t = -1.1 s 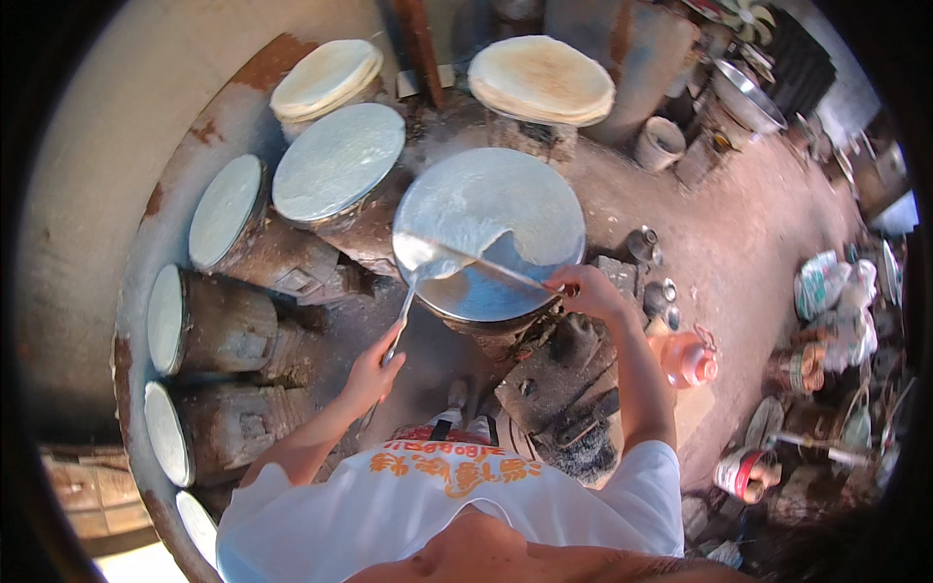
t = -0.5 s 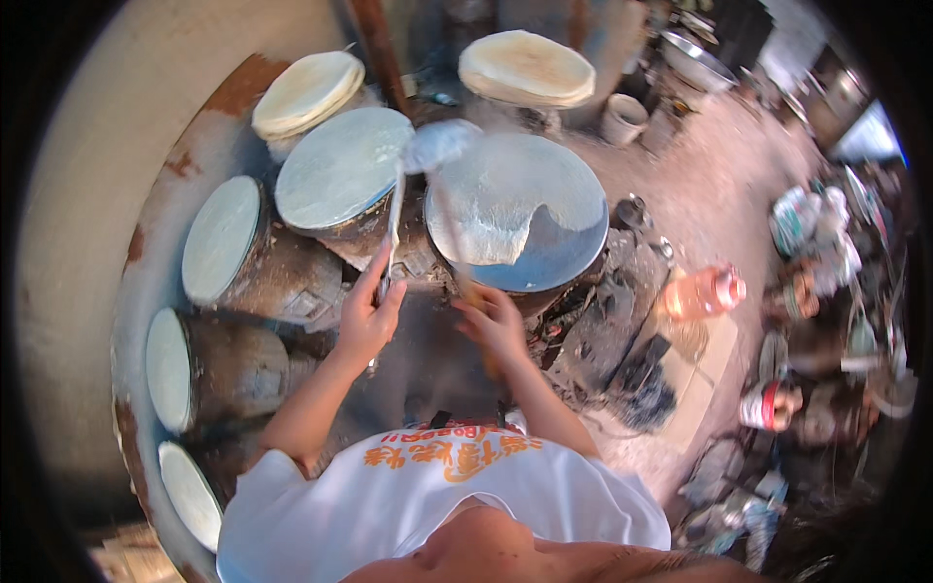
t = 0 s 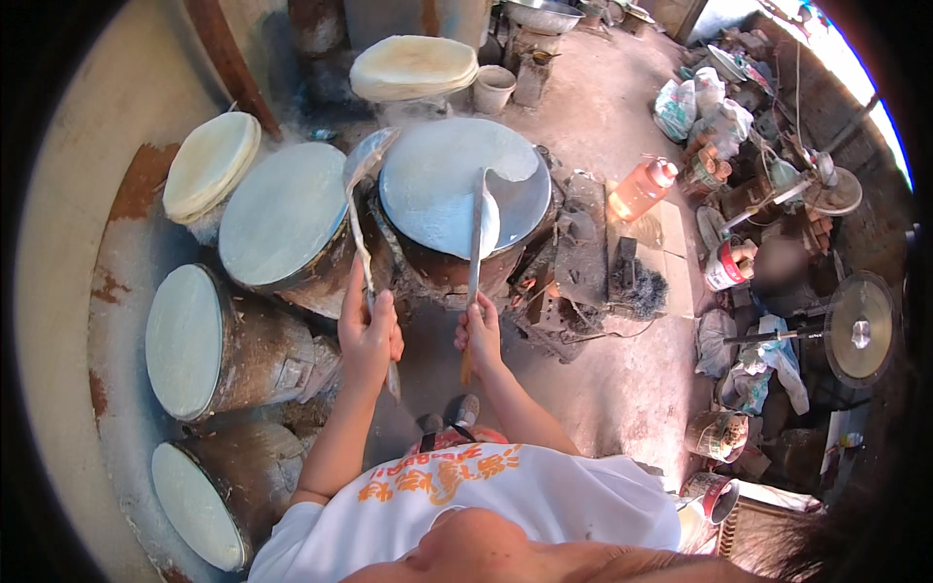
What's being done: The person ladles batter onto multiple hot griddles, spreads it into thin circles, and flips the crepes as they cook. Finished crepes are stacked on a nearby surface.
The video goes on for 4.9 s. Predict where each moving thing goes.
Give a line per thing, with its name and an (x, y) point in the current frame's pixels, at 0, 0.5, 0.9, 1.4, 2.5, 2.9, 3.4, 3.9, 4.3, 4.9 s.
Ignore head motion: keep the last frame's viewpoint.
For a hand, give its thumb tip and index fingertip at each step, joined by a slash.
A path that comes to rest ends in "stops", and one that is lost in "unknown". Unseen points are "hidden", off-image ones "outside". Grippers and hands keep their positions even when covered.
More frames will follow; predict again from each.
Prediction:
metal ladle: (357, 233) (388, 237) (450, 190) (497, 172) (486, 160) (498, 201) (463, 223) outside outside outside
long flat wooden spreader stick: (475, 270) (506, 267) (472, 262) (533, 246) (530, 183) (510, 243) (520, 216) (395, 569) outside outside
left hand: (387, 295)/(362, 257) (405, 300)/(385, 263) (456, 251)/(434, 219) (492, 224)/(469, 198) (473, 172)/(468, 173) (494, 207)/(494, 215) (464, 277)/(481, 297) outside outside outside
right hand: (473, 303)/(474, 293) (519, 304)/(515, 292) (528, 263)/(517, 266) (572, 276)/(560, 272) (577, 225)/(567, 211) (529, 276)/(523, 269) (559, 240)/(547, 233) (434, 515)/(420, 518) outside outside

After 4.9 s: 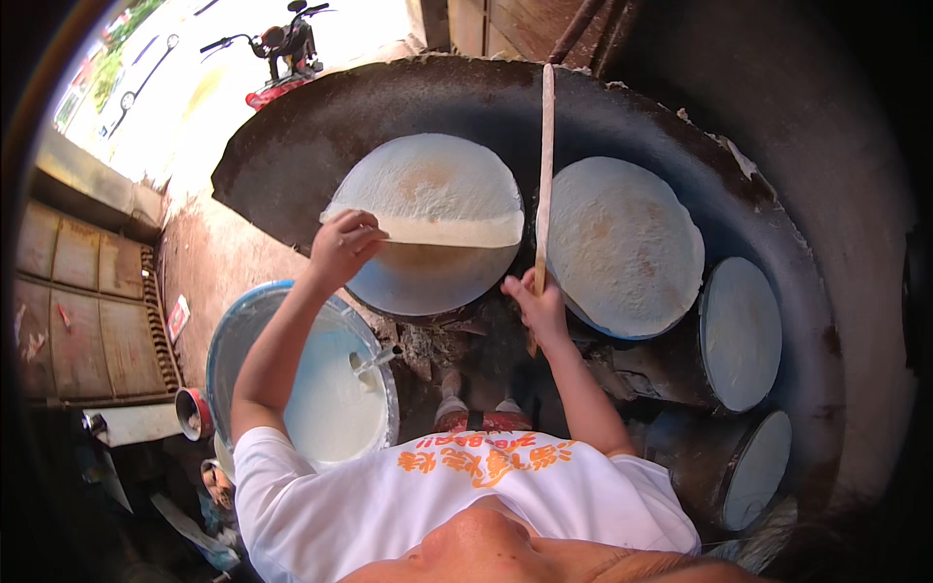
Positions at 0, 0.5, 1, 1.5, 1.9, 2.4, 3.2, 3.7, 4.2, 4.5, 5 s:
metal ladle: (373, 363) (373, 363) (373, 363) (373, 363) (373, 363) (373, 363) (373, 363) (373, 363) (373, 363) (373, 363) (314, 378)
long flat wooden spreader stick: (544, 204) (659, 145) (703, 205) (750, 245) (736, 226) (771, 167) outside (751, 581) (782, 537) (668, 424) (358, 334)
large thin round crepe: (427, 192) (558, 217) (634, 247) (660, 248) (698, 226) (763, 183) hidden hidden hidden hidden hidden
large thin round crepe: (622, 248) (622, 248) (622, 248) (695, 282) (680, 242) (733, 178) (801, 517) (767, 520) (765, 549) (765, 549) hidden
left hand: (379, 244)/(382, 236) (499, 302)/(514, 295) (603, 330)/(612, 314) (614, 314)/(620, 310) (626, 251)/(631, 246) (764, 154)/(764, 139) (843, 510)/(851, 506) (819, 513)/(823, 517) (596, 500)/(599, 471) (377, 345)/(342, 335) (326, 381)/(313, 365)
right hand: (512, 278)/(523, 284) (616, 232)/(631, 236) (681, 272)/(687, 278) (721, 313)/(726, 323) (719, 297)/(723, 305) (763, 208)/(739, 208) (764, 556)/(755, 569) (741, 554)/(736, 562) (748, 539)/(739, 539) (637, 480)/(636, 487) (400, 339)/(389, 328)

